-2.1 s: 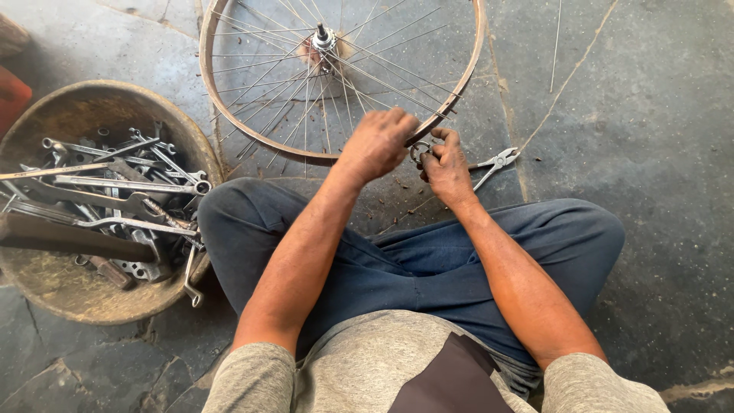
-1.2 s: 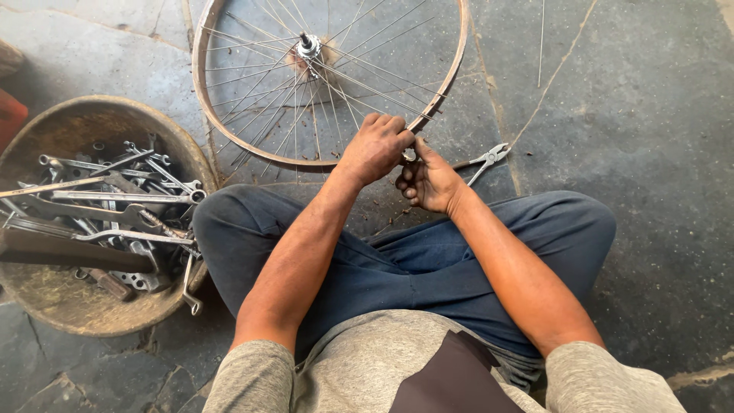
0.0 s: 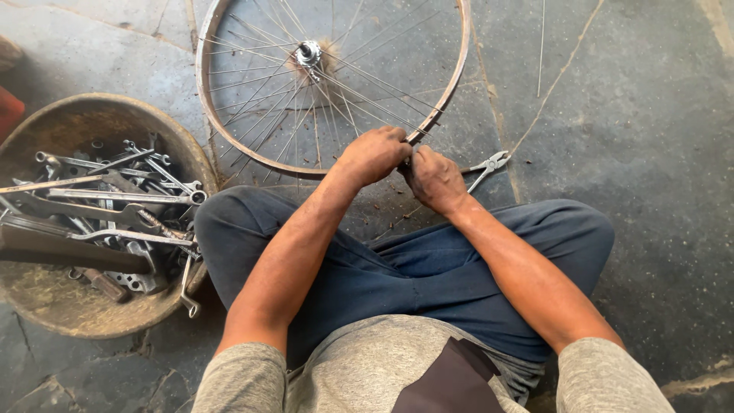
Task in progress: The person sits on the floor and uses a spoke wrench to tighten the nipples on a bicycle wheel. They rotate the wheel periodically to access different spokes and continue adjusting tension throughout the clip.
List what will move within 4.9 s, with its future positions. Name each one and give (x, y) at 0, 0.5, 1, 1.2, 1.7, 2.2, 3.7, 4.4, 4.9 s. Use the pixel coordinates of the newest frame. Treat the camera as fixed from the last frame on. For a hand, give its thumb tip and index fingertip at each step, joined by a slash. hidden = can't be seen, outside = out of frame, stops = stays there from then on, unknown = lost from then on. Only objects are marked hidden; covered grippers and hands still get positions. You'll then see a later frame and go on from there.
spoked bicycle wheel: (321, 61) (325, 66) (320, 61) (315, 68) (314, 70) (314, 70) (315, 68) (317, 78) (320, 77)
small round metal spoke wrench: (408, 158) (409, 167) (406, 155) (422, 159) (428, 156) (413, 155) (456, 137) (428, 149) (420, 160)
left hand: (399, 158)/(399, 157) (399, 161)/(402, 158) (387, 146)/(411, 113) (377, 138)/(391, 116) (381, 152)/(388, 130) (404, 159)/(400, 151) (407, 175)/(410, 153) (367, 120)/(354, 129) (360, 136)/(327, 127)
right hand: (400, 166)/(414, 165) (419, 148)/(402, 180) (402, 163)/(415, 160) (422, 165)/(425, 173) (422, 156)/(419, 154) (419, 155)/(406, 148) (464, 126)/(454, 131) (428, 148)/(422, 142) (418, 156)/(412, 153)

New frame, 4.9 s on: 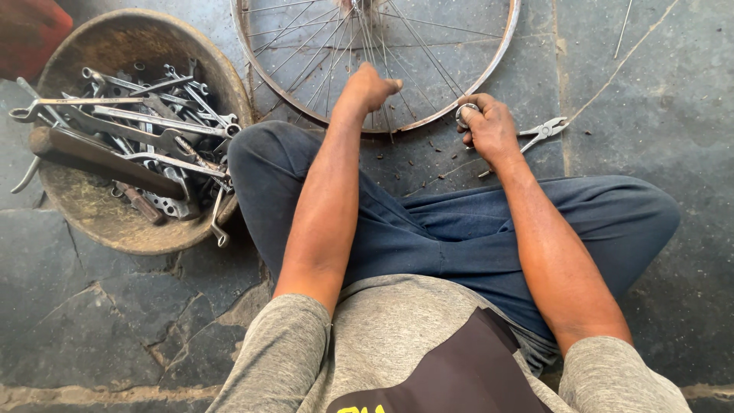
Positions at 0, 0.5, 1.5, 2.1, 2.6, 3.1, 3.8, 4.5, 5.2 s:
spoked bicycle wheel: (368, 7) (387, 3) outside outside outside outside outside stops
small round metal spoke wrench: (466, 114) (438, 154) (528, 82) (530, 85) (508, 93) (469, 109) (448, 121) (436, 121) (448, 129)
left hand: (404, 80)/(369, 67) (428, 55)/(398, 39) (274, 39)/(318, 44) (276, 22)/(334, 13) (291, 11)/(303, 11) (350, 21)/(325, 7) (439, 97)/(435, 79) (431, 104)/(432, 89) (416, 74)/(426, 66)
right hand: (465, 109)/(458, 105) (436, 153)/(429, 141) (525, 77)/(525, 75) (527, 80)/(529, 78) (508, 86)/(507, 87) (468, 109)/(465, 103) (446, 119)/(440, 118) (437, 122)/(426, 113) (449, 104)/(444, 117)

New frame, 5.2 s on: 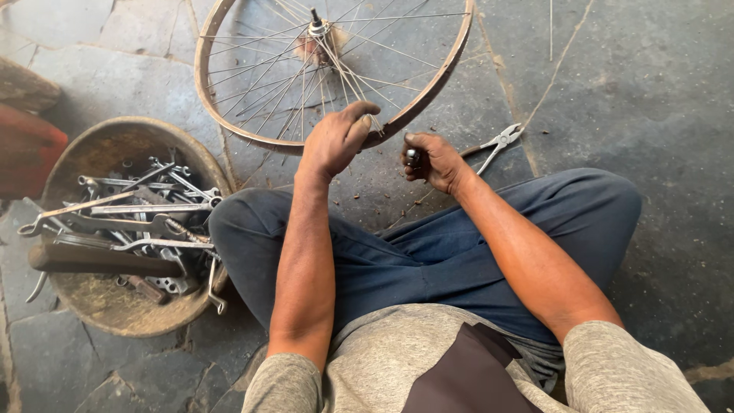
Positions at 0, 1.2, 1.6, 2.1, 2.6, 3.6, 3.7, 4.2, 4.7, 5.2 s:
spoked bicycle wheel: (327, 42) (333, 72) (338, 71) (339, 64) (338, 62) (332, 73) stops
left hand: (364, 119)/(374, 109) (339, 132)/(315, 92) (315, 118)/(317, 112) (344, 97)/(325, 100) (325, 124)/(317, 115) (335, 123)/(295, 90) (339, 114)/(292, 87) (330, 112)/(294, 92) (331, 112)/(323, 108) (326, 113)/(323, 110)
right hand: (407, 135)/(406, 148) (399, 174)/(393, 174) (401, 181)/(393, 182) (400, 178)/(391, 181) (397, 178)/(385, 179) (376, 187)/(369, 186) (373, 191)/(365, 189) (369, 190)/(359, 184) (381, 191)/(377, 192) (433, 156)/(426, 146)

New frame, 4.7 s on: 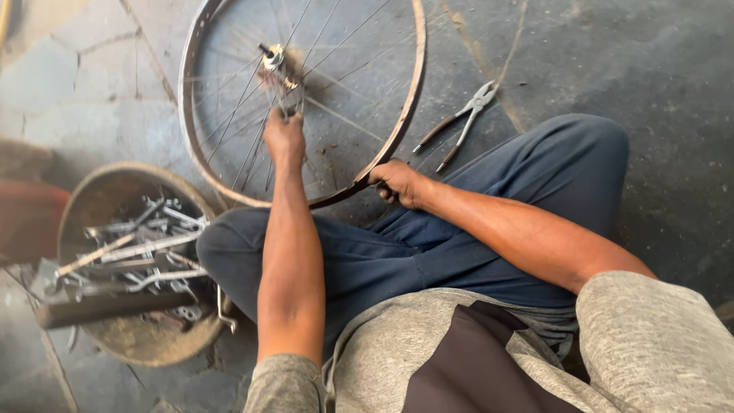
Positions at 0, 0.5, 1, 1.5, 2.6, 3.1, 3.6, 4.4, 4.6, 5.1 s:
spoked bicycle wheel: (291, 69) (287, 70) (287, 68) (281, 67) (298, 92) (303, 94) (296, 84) (298, 72) stops
small round metal spoke wrench: hidden hidden hidden hidden (389, 115) (392, 123) (385, 138) (385, 134) (389, 140) (388, 148)
left hand: (299, 111)/(290, 108) (294, 113)/(292, 110) (303, 102)/(274, 96) (338, 111)/(314, 100) (350, 98)/(336, 113) (368, 105)/(327, 108) (363, 111)/(326, 107) (368, 114)/(340, 113) (369, 117)/(349, 118) (367, 121)/(349, 122)
right hand: (366, 179)/(362, 181) (410, 132)/(402, 123) (403, 140)/(394, 128) (389, 145)/(389, 137) (388, 108)/(380, 101) (388, 122)/(386, 116) (382, 138)/(383, 134) (385, 149)/(394, 134) (384, 146)/(389, 138) (383, 153)/(389, 146)

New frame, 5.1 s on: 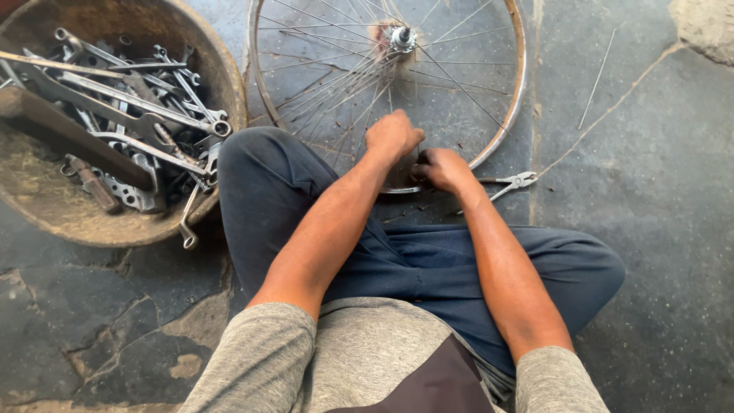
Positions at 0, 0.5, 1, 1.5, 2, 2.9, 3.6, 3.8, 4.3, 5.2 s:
spoked bicycle wheel: (391, 49) (390, 60) (393, 66) (392, 67) (393, 67) (392, 68) (389, 66) (390, 69) (391, 68) (397, 55)
left hand: (421, 134)/(401, 123) (410, 129)/(400, 120) (422, 132)/(401, 122) (420, 134)/(400, 124) (424, 134)/(402, 124) (419, 130)/(402, 120) (419, 130)/(401, 125) (421, 131)/(402, 124) (421, 131)/(401, 122) (405, 133)/(397, 124)
right hand: (413, 169)/(420, 167) (419, 159)/(417, 157) (417, 166)/(419, 168) (414, 163)/(414, 168) (407, 175)/(427, 173) (416, 167)/(419, 159) (425, 161)/(423, 151) (421, 164)/(417, 159) (416, 168)/(418, 172) (400, 178)/(419, 176)

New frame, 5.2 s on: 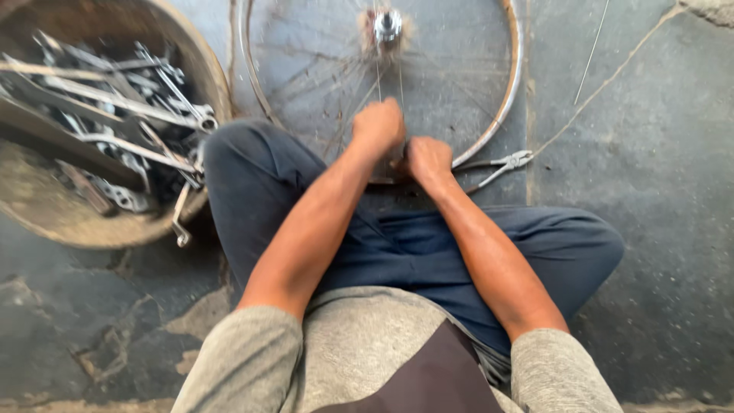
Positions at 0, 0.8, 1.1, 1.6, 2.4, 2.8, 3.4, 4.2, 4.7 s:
spoked bicycle wheel: (383, 38) (389, 37) (391, 37) (485, 56) (479, 43) (482, 38) (483, 42) (481, 44) (484, 35)
small round metal spoke wrench: hidden hidden (405, 160) (412, 141) (391, 115) (391, 116) (398, 124) (389, 120) (389, 111)
left hand: (396, 118)/(388, 109) (430, 174)/(423, 169) (396, 153)/(401, 161) (408, 142)/(388, 135) (379, 106)/(383, 108) (375, 99)/(388, 105) (385, 99)/(377, 113) (380, 105)/(364, 114) (382, 100)/(370, 107)
right hand: (395, 165)/(414, 161) (396, 148)/(415, 153) (393, 147)/(409, 152) (408, 124)/(424, 139) (396, 116)/(390, 97) (386, 110)/(394, 99) (388, 101)/(390, 113) (402, 121)/(412, 105) (397, 110)/(388, 94)

